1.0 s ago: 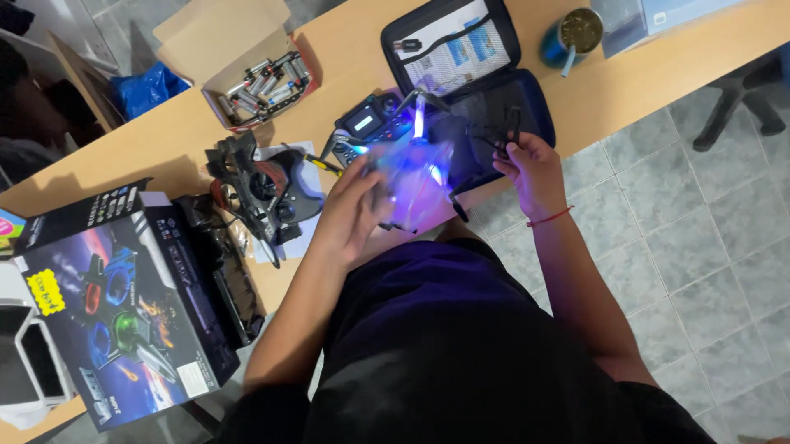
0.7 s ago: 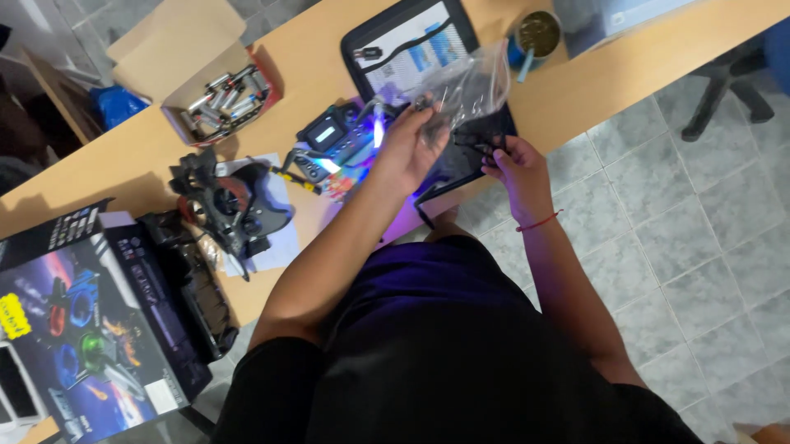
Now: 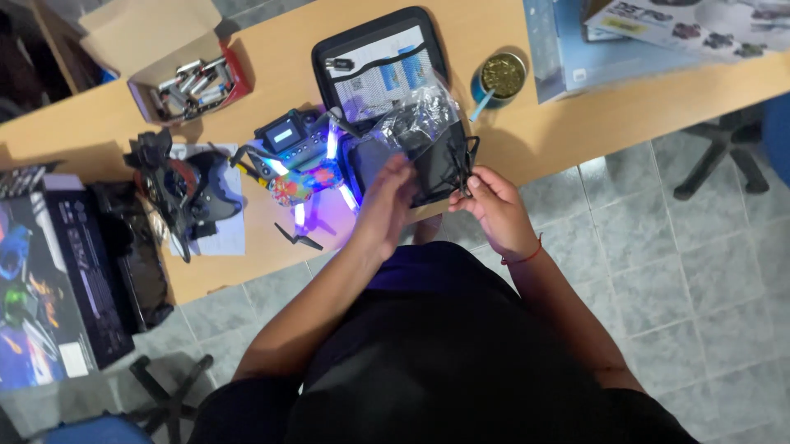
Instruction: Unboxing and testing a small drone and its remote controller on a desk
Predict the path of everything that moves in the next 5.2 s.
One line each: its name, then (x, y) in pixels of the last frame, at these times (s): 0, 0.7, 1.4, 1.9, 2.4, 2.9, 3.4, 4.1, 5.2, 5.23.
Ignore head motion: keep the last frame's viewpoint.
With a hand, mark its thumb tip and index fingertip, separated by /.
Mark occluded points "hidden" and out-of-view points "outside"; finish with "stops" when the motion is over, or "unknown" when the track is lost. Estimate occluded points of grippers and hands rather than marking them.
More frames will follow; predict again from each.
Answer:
bunch of black propeller guards: (460, 166) (426, 159) (432, 145) (425, 164) stops
single black propeller guard: hidden hidden hidden (398, 194) (353, 221) (304, 215) (301, 211) (284, 198) hidden hidden
white instruction sheet with QR code and blue pictures: (380, 74) (380, 74) (380, 74) (380, 74) (380, 74) (411, 77) (414, 82) (356, 80) (225, 155) (170, 163)
left hand: (408, 172)/(411, 155) (430, 176)/(425, 164) (435, 178)/(412, 144) (381, 201)/(382, 181) (340, 216)/(343, 203) (298, 215)/(307, 203) (296, 211)/(306, 197) (283, 204)/(288, 185) (213, 196)/(225, 179) (211, 196)/(224, 182)
right hand: (473, 182)/(458, 177) (447, 171)/(443, 165) (469, 161)/(460, 157) (420, 201)/(417, 189) (363, 232)/(360, 219) (415, 62)/(407, 36) (422, 67)/(423, 52) (390, 102)/(396, 101) (348, 160)/(347, 171) (356, 155)/(352, 168)

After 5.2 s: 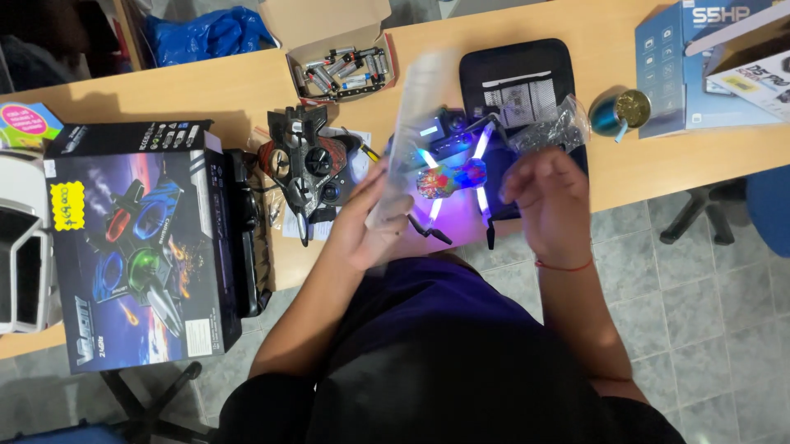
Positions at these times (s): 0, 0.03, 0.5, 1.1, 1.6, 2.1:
single black propeller guard: hidden hidden hidden (371, 220) (284, 182) (347, 224)
white instruction sheet with QR code and blue pictures: (413, 142) (358, 142) (419, 144) (409, 171) (312, 140) (323, 141)
left hand: (383, 181)/(396, 166) (383, 181)/(401, 168) (443, 186)/(468, 181) (388, 210)/(377, 198) (297, 182)/(280, 167) (354, 217)/(345, 202)
right hand: (544, 162)/(532, 173) (553, 160)/(539, 171) (598, 139)/(589, 144) (511, 59)/(503, 61) (513, 97)/(510, 75) (512, 78)/(509, 66)

